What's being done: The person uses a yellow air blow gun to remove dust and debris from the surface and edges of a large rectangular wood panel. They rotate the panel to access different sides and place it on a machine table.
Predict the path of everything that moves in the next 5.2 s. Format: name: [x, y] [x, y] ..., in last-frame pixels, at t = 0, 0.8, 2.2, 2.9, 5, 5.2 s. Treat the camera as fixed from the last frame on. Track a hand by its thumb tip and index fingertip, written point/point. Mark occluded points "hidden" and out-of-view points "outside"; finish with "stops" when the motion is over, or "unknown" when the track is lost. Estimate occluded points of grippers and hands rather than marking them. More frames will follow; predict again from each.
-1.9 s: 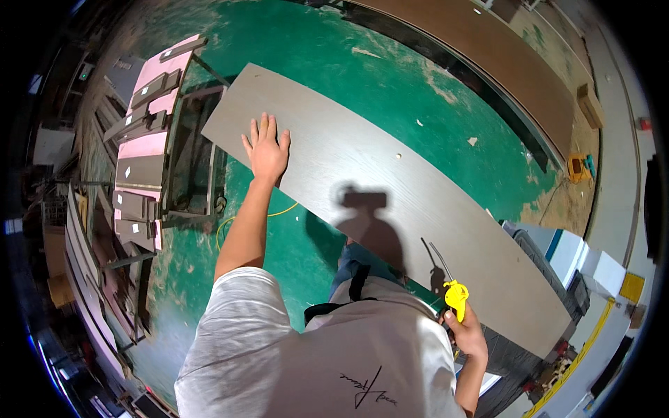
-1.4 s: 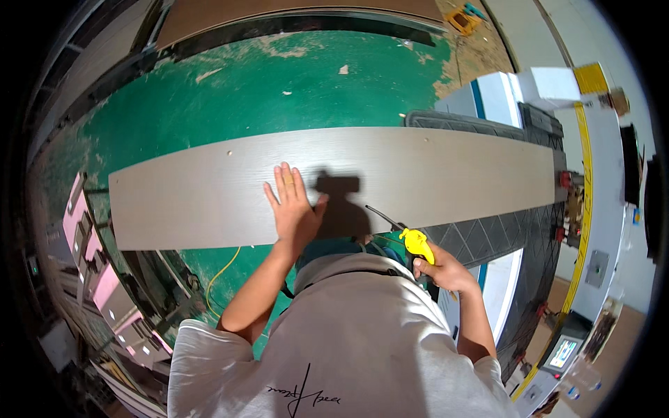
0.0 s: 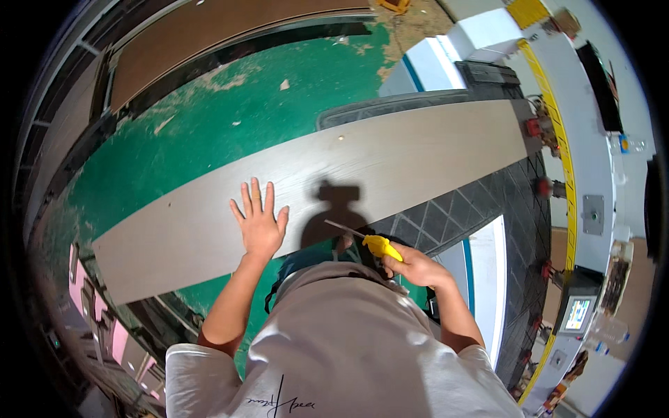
long grey-beige wood panel: hidden [360, 160] [378, 159] [390, 186] [427, 258] [438, 279]
yellow air blow gun: [379, 247] [466, 233] [488, 240] [498, 333] [472, 360] [474, 359]
right hand: [386, 257]/[385, 257] [472, 239]/[459, 240] [485, 246]/[472, 254] [493, 330]/[485, 336] [471, 352]/[467, 352] [473, 354]/[470, 353]

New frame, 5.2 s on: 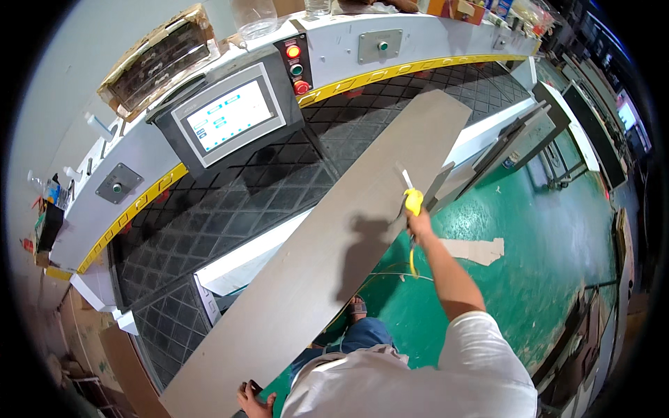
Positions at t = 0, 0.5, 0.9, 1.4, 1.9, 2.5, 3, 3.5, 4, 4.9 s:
long grey-beige wood panel: [329, 251] [250, 281] [188, 255] [214, 208] [224, 191] [229, 178] [278, 182] stops
yellow air blow gun: [414, 202] [390, 224] [370, 188] [328, 170] [316, 150] [313, 139] [307, 162] [300, 186] [422, 373] [347, 321]
left hand: [270, 394]/[252, 384] [282, 338]/[259, 318] [256, 287]/[237, 264] [210, 246]/[198, 224] [200, 223]/[190, 204] [199, 214]/[187, 199] [199, 223]/[185, 214] [137, 207]/[134, 203] [125, 186]/[121, 196] [209, 301]/[194, 284]
right hand: [404, 210]/[405, 211] [379, 232]/[379, 241] [367, 198]/[369, 208] [326, 180]/[324, 190] [314, 161]/[310, 170] [308, 148]/[307, 152] [291, 154]/[288, 160] [292, 202]/[289, 201] [407, 371]/[406, 374] [334, 343]/[341, 338]

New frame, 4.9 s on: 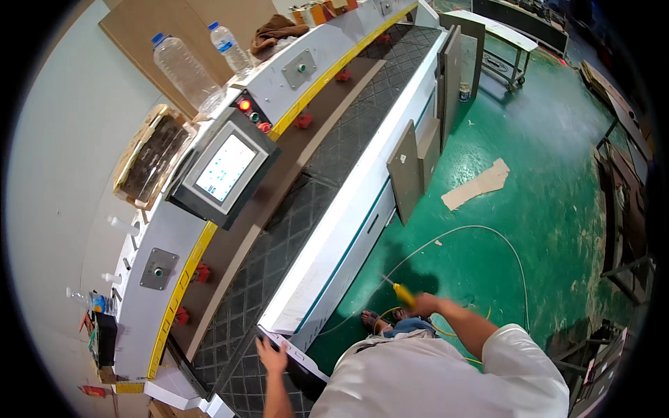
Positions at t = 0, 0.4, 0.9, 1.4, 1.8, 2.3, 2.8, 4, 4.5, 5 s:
yellow air blow gun: [405, 295] [411, 292] [449, 265] [395, 332] [404, 307] [412, 305] [426, 314] [403, 314] stops
left hand: [281, 347]/[261, 340] [315, 366]/[291, 360] [315, 367]/[292, 359] [318, 363]/[294, 356] [313, 361]/[298, 357] [316, 363]/[303, 361] [316, 364]/[303, 362] [320, 364]/[313, 361] stops
right hand: [406, 318]/[409, 313] [422, 294]/[411, 307] [450, 283]/[442, 294] [407, 332]/[403, 341] [408, 307]/[396, 316] [412, 310]/[411, 319] [423, 318]/[431, 322] [404, 327]/[402, 323] [408, 325]/[408, 322] [409, 325]/[410, 322]

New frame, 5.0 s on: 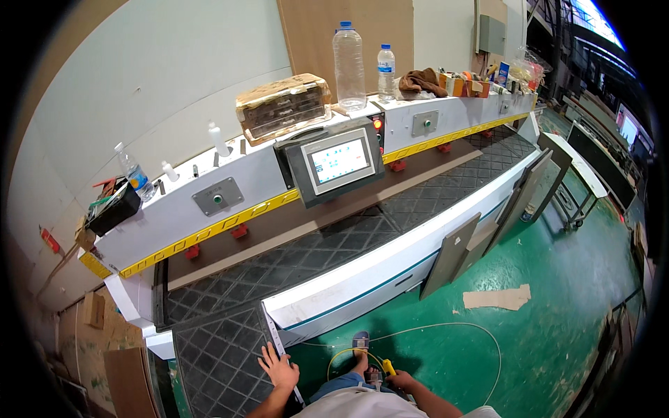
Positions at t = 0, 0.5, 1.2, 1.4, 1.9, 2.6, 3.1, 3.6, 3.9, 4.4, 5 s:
yellow air blow gun: [389, 368] [383, 360] [386, 342] [396, 334] [413, 325] [402, 343] [405, 344] [407, 345] [387, 355] stops
right hand: [385, 379]/[387, 377] [379, 372]/[377, 369] [385, 355]/[382, 349] [400, 344]/[387, 343] [409, 335]/[400, 332] [393, 354]/[385, 355] [392, 356]/[389, 352] [392, 358]/[390, 352] [382, 369]/[378, 364] stops

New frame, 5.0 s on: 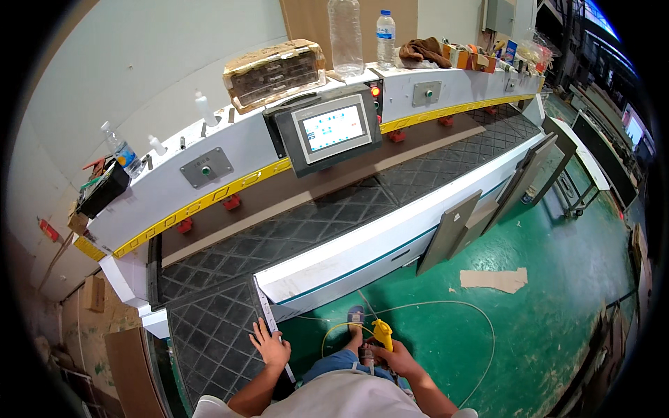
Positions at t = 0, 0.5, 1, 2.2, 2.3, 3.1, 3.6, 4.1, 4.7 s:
yellow air blow gun: [383, 333] [387, 331] [380, 357] [385, 350] [385, 356] [388, 360] [384, 346] [378, 360] [375, 342]
right hand: [374, 349]/[369, 344] [376, 346]/[371, 342] [382, 372]/[384, 371] [385, 368]/[382, 361] [386, 367]/[383, 360] [389, 375]/[393, 374] [380, 364]/[380, 359] [383, 374]/[381, 369] [378, 355]/[377, 351]

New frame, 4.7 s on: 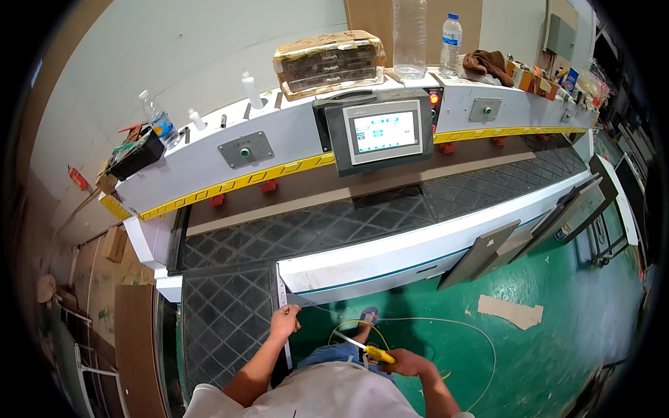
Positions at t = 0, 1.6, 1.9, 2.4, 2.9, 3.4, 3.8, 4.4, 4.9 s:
long grey-beige wood panel: [374, 183] [344, 210] [334, 246] [320, 293] [331, 292] [325, 292] [336, 286] [380, 264] [398, 252]
yellow air blow gun: [379, 354] [409, 336] [369, 299] [298, 317] [235, 351] [263, 341] [337, 300] [438, 236] [435, 236]
left hand: [296, 304]/[301, 314] [321, 190]/[313, 180] [313, 238]/[309, 225] [228, 319]/[221, 311] [192, 329]/[185, 326] [209, 322]/[203, 318] [291, 287]/[289, 277] [339, 261]/[333, 250] [332, 251]/[324, 264]
right hand: [379, 368]/[379, 363] [406, 349]/[397, 348] [377, 308]/[366, 314] [300, 332]/[311, 329] [242, 362]/[253, 359] [270, 352]/[280, 348] [339, 313]/[349, 311] [435, 245]/[439, 253] [438, 244]/[439, 254]

